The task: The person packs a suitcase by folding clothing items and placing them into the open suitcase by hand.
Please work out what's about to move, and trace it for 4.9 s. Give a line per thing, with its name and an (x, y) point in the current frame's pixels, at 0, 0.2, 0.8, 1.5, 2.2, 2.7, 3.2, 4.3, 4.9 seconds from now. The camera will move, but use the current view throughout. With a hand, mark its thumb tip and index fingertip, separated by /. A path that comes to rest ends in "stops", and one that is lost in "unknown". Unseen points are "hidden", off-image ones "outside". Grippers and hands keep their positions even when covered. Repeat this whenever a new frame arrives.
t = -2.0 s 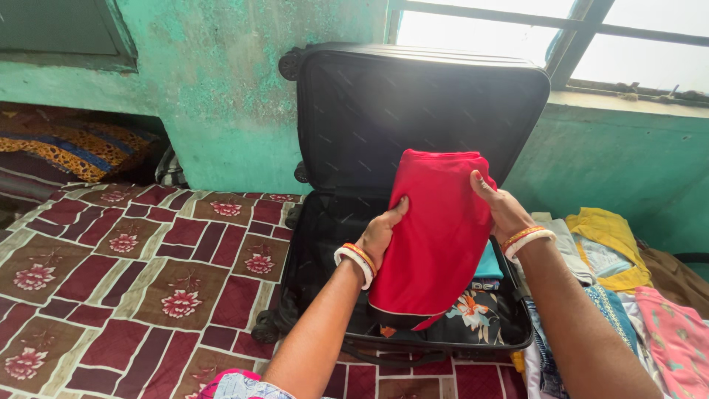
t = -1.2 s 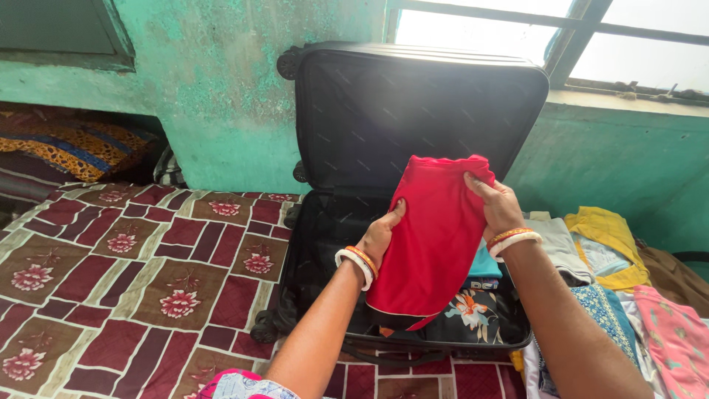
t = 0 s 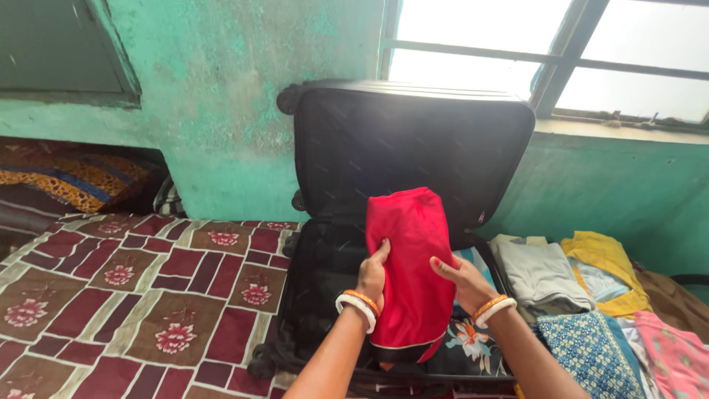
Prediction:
red garment with black trim: (411, 272) (411, 270) (416, 279) (411, 268) (413, 269) (412, 272) (411, 271) (427, 286) (433, 275)
left hand: (384, 240)/(393, 241) (387, 237)/(396, 239) (407, 268)/(416, 271) (400, 256)/(406, 257) (410, 279)/(412, 278) (411, 280)/(411, 278) (403, 275)/(407, 272) (400, 254)/(415, 256) (415, 292)/(422, 275)
right hand: (435, 259)/(423, 254) (431, 255)/(424, 247) (440, 240)/(429, 241) (430, 274)/(418, 274) (444, 281)/(438, 273) (442, 287)/(437, 278) (448, 311)/(439, 274) (453, 258)/(444, 249) (458, 253)/(449, 242)

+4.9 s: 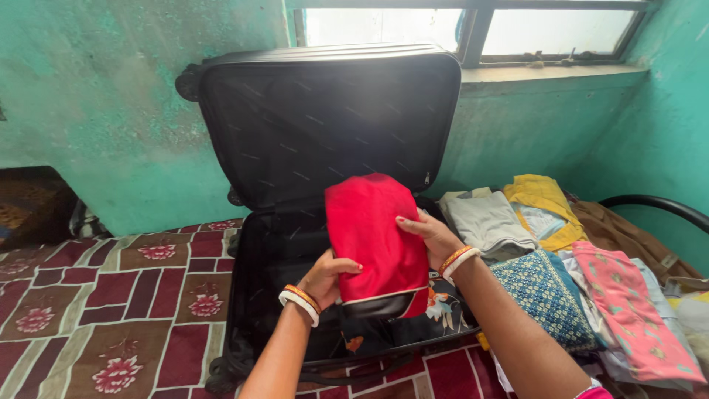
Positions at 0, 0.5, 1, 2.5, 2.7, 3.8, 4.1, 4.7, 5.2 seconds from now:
red garment with black trim: (377, 244) (389, 251) (387, 260) (430, 232) (448, 235) (498, 212) stops
left hand: (359, 266)/(365, 247) (364, 249)/(369, 249) (358, 226)/(370, 226) (414, 252)/(419, 245) (426, 245)/(435, 245) (488, 227)/(480, 222) (482, 236)/(466, 234) (474, 234)/(467, 228) (493, 240)/(469, 219)
right hand: (399, 217)/(390, 207) (406, 242)/(401, 213) (414, 265)/(404, 229) (457, 198)/(444, 194) (469, 218)/(459, 200) (510, 199)/(512, 182) (508, 207)/(515, 202) (514, 220)/(506, 212) (519, 225)/(533, 224)

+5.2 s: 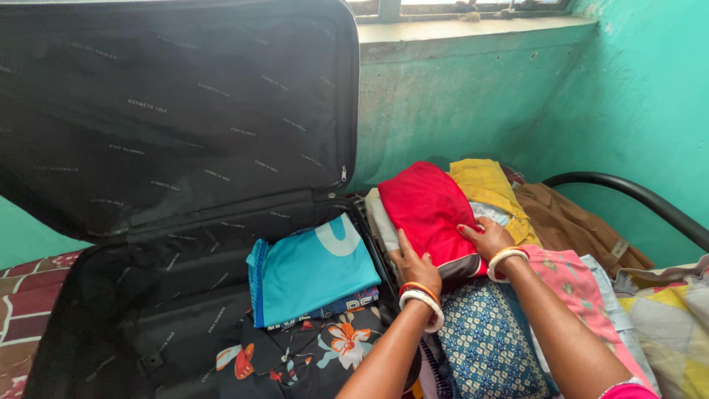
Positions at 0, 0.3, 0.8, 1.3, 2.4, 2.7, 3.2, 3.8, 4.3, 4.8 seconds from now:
red garment with black trim: (430, 217) (435, 216) (425, 213) (424, 210) (410, 210) (420, 212) (428, 222) stops
left hand: (428, 254)/(397, 228) (452, 248)/(428, 223) (474, 270)/(442, 231) (476, 264)/(441, 230) (473, 272)/(438, 229) (473, 272)/(440, 232) (462, 261)/(422, 231) (461, 266)/(412, 238) (441, 281)/(423, 253) (437, 286)/(427, 255)
right hand: (458, 227)/(474, 222) (476, 222)/(484, 204) (452, 235)/(457, 213) (441, 197)/(462, 195) (414, 191)/(420, 172) (425, 203)/(429, 183) (463, 249)/(461, 224) (463, 250)/(468, 226) (448, 261)/(454, 237) (447, 284)/(451, 261)

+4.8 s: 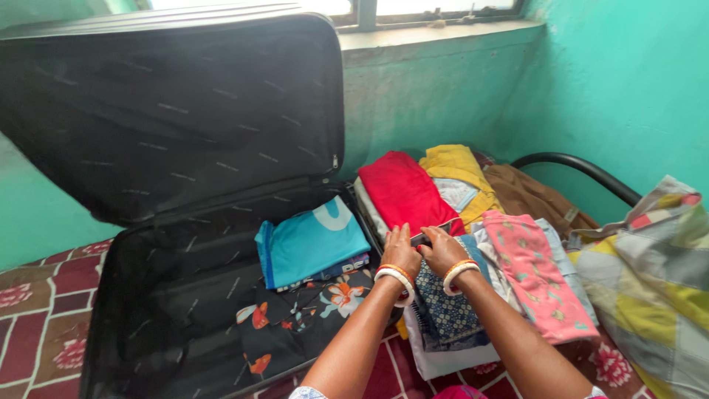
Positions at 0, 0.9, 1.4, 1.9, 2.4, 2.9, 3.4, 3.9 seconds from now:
turquoise sports shirt: (312, 242) (312, 242) (312, 242) (312, 242) (312, 242) (310, 237) (310, 239) (298, 242)
left hand: (413, 249)/(404, 224) (415, 240)/(401, 218) (415, 243)/(400, 220) (391, 245)/(382, 223) (325, 271)/(316, 251) (288, 284)/(285, 267) (282, 290)/(282, 276) (266, 286)/(258, 271)
right hand: (421, 247)/(424, 228) (429, 228)/(434, 208) (426, 231)/(437, 208) (393, 238)/(392, 218) (336, 271)/(331, 250) (320, 277)/(313, 258) (315, 270)/(310, 262) (292, 252)/(290, 244)

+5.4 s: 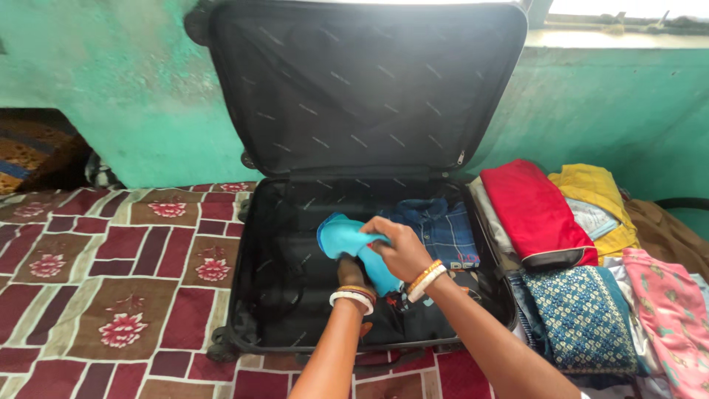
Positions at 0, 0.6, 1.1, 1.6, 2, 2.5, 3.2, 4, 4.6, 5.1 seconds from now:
turquoise sports shirt: (357, 246) (352, 242) (408, 245) (406, 286) (402, 265) (407, 267) (403, 259) (391, 251) (393, 238) (391, 242)
left hand: (346, 248)/(364, 244) (333, 231)/(353, 222) (374, 273)/(406, 250) (381, 245)/(393, 205) (356, 228)/(370, 216) (350, 241)/(366, 237) (351, 223)/(366, 221) (345, 209)/(359, 206) (342, 197)/(357, 196) (341, 196)/(354, 198)
right hand: (374, 245)/(364, 233) (394, 259)/(376, 242) (441, 230)/(409, 226) (438, 240)/(405, 238) (436, 253)/(414, 227) (482, 240)/(456, 211) (414, 241)/(479, 214) (412, 233)/(397, 240) (408, 222)/(412, 206) (398, 217)/(388, 217)

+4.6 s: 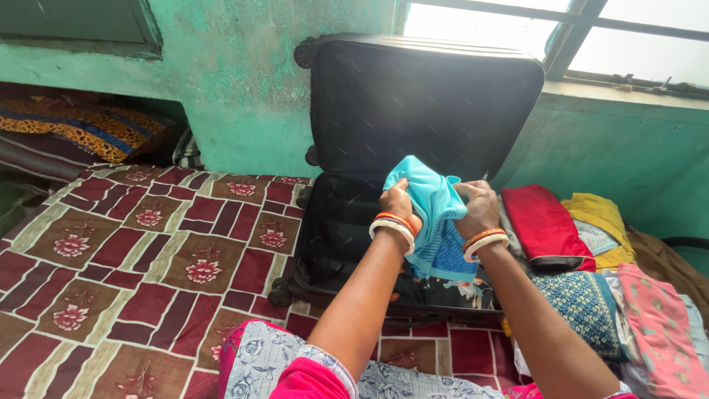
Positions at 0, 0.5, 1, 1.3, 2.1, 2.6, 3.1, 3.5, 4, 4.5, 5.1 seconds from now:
turquoise sports shirt: (432, 216) (431, 218) (432, 210) (432, 229) (444, 239) (449, 225) (437, 212) (438, 203) (452, 204) (452, 199) (443, 214)
left hand: (401, 177)/(410, 181) (402, 176)/(408, 181) (409, 172)/(415, 174) (398, 163)/(398, 169) (393, 153)/(394, 162) (431, 145)/(453, 153) (420, 159)/(429, 162) (419, 153)/(426, 154) (435, 149)/(447, 151) (428, 148)/(442, 151) (364, 171)/(378, 172)
right hand: (448, 200)/(451, 190) (443, 192)/(433, 195) (463, 177)/(452, 176) (468, 198)/(468, 172) (507, 178)/(501, 145) (448, 175)/(447, 126) (445, 183)/(448, 130) (479, 224)/(476, 212) (474, 246)/(456, 247) (471, 234)/(451, 237) (518, 208)/(510, 204)

